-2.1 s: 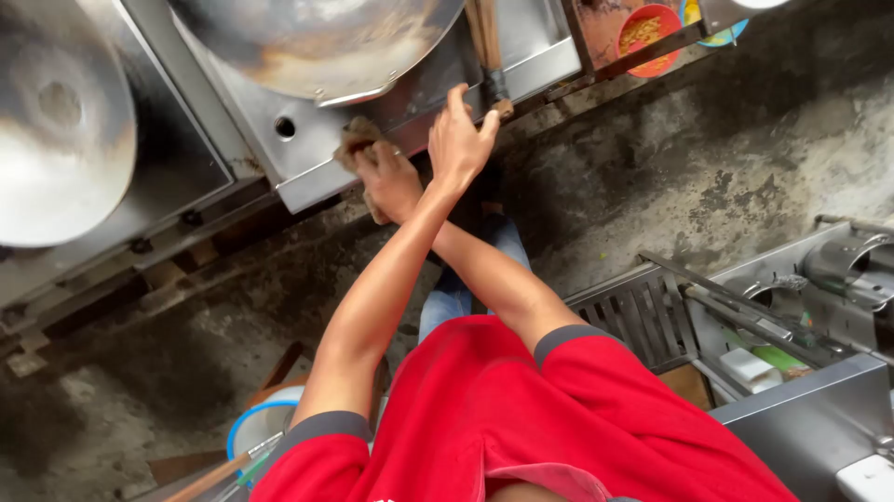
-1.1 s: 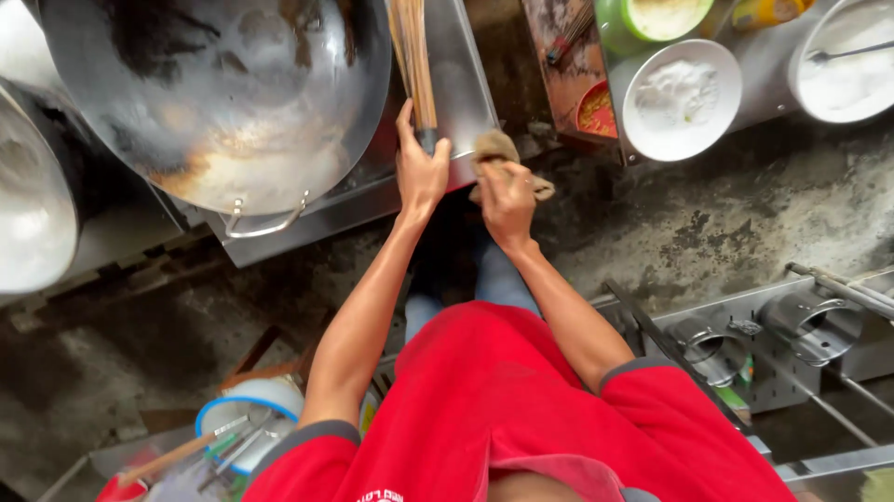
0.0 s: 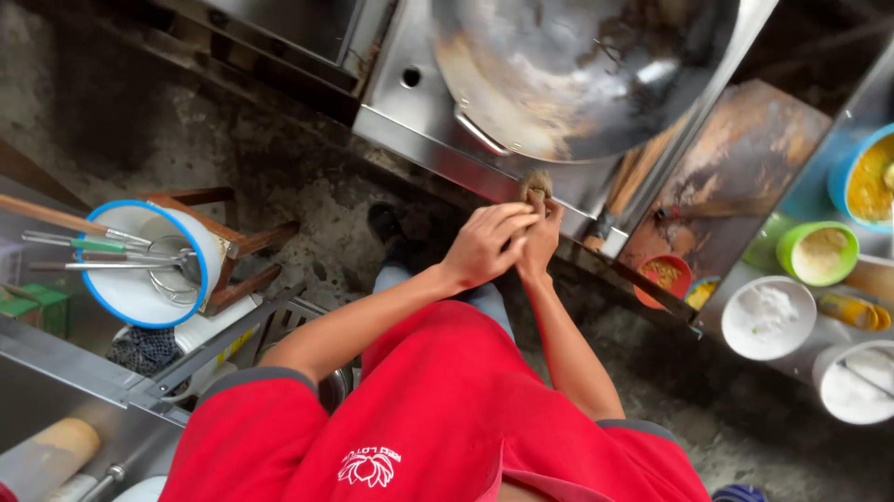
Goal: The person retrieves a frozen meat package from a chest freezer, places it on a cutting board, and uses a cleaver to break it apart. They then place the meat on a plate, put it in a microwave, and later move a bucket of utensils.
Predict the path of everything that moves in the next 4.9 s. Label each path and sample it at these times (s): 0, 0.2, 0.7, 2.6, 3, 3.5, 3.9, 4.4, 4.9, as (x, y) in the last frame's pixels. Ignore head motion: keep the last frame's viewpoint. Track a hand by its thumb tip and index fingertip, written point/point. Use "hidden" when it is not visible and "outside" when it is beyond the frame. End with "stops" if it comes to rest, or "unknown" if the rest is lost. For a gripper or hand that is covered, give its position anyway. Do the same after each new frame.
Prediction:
brown wiping rag: (536, 188) (446, 159) (300, 83) outside outside (277, 35) (287, 34) (301, 91) (471, 189)
left hand: (527, 238)/(537, 217) (408, 228)/(410, 203) (208, 216)/(194, 195) (48, 174)/(41, 171) (43, 177)/(29, 165) (56, 208)/(45, 191) (85, 199)/(71, 178) (201, 177)/(185, 149) (260, 159)/(250, 122)
right hand: (520, 209)/(531, 193) (439, 176)/(444, 168) (322, 43)/(326, 34) outside (121, 0)/outside (304, 15)/outside (313, 33)/(316, 0) (331, 89)/(329, 67) (485, 206)/(491, 192)

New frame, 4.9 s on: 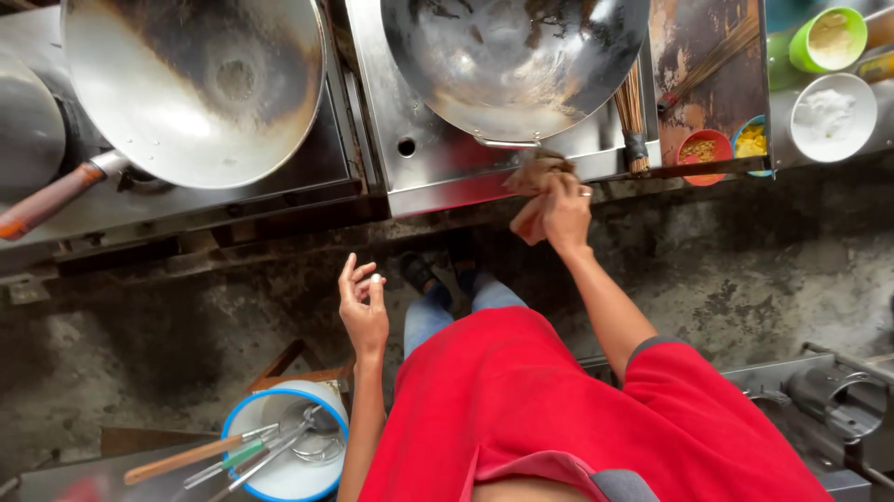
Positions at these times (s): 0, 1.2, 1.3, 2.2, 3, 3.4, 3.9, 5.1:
brown wiping rag: (535, 188) (716, 433) (734, 469) outside outside outside hidden hidden
left hand: (375, 277)/(351, 255) (710, 412)/(743, 386) (740, 462)/(767, 449) outside (801, 463)/(802, 455) (831, 466)/(835, 455) outside outside
right hand: (552, 194)/(549, 180) (695, 438)/(682, 440) (696, 460)/(688, 463) outside outside outside outside outside

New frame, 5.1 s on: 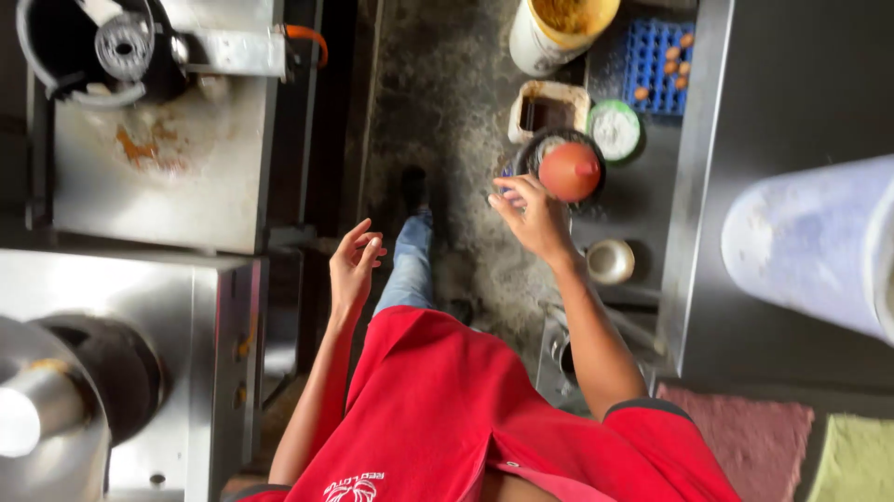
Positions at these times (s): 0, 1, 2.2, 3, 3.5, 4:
left hand: (378, 239)/(369, 221) outside outside outside outside outside
right hand: (492, 198)/(495, 182) outside outside outside outside outside

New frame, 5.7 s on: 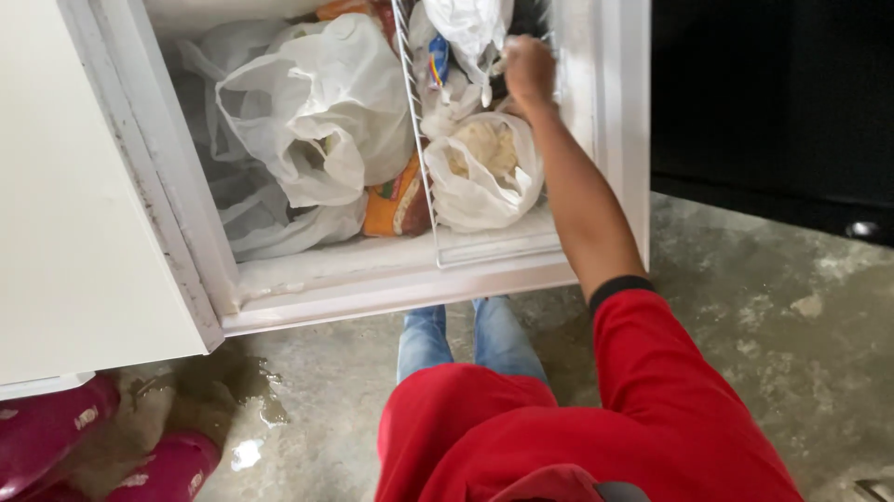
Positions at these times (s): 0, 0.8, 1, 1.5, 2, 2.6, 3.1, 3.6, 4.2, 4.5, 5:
small plastic bag of frozen meat: hidden (539, 54) (540, 50) (477, 100) (446, 123) (438, 162) (452, 154) (452, 155) (472, 151) (509, 117) (576, 184)
right hand: (508, 48)/(508, 57) (606, 32)/(590, 38) (617, 6)/(602, 10) (570, 67)/(512, 48) (473, 150)/(484, 140) (476, 183)/(496, 176) (478, 198)/(491, 193) (467, 194)/(491, 195) (520, 160)/(525, 161) (575, 126)/(565, 135) (606, 211)/(616, 184)

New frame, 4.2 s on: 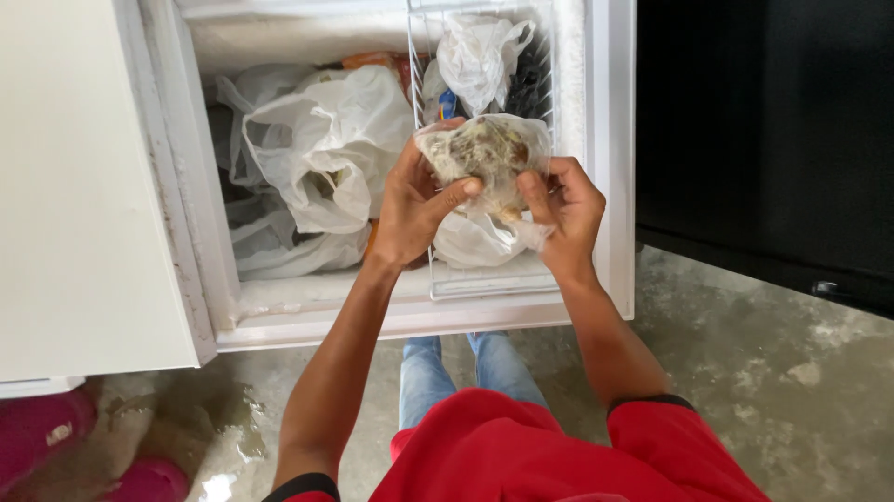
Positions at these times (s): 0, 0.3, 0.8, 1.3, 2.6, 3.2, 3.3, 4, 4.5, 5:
small plastic bag of frozen meat: (485, 160) (519, 128) (576, 208) (611, 289) outside outside outside outside outside outside
left hand: (479, 181)/(452, 123) (508, 152)/(489, 64) unknown
right hand: (526, 172)/(531, 175) (576, 143)/(567, 152) (603, 233)/(613, 211) (628, 316)/(635, 301) outside outside outside outside outside outside

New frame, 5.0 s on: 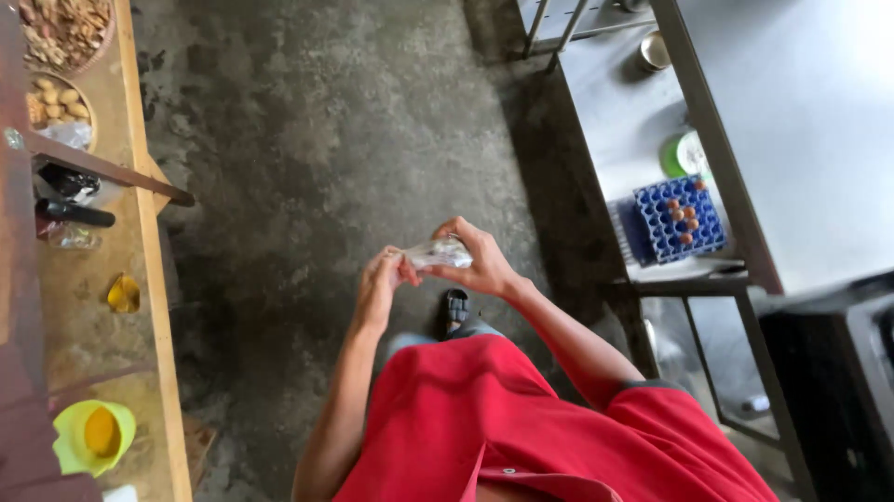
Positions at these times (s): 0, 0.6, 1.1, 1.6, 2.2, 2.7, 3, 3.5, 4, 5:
small plastic bag of frozen meat: (439, 255) outside outside outside outside outside outside outside outside outside
left hand: (398, 255)/(406, 268) (327, 11)/(326, 22) outside outside outside outside outside outside outside outside
right hand: (428, 272)/(438, 242) (344, 17)/outside outside outside outside outside outside outside outside outside

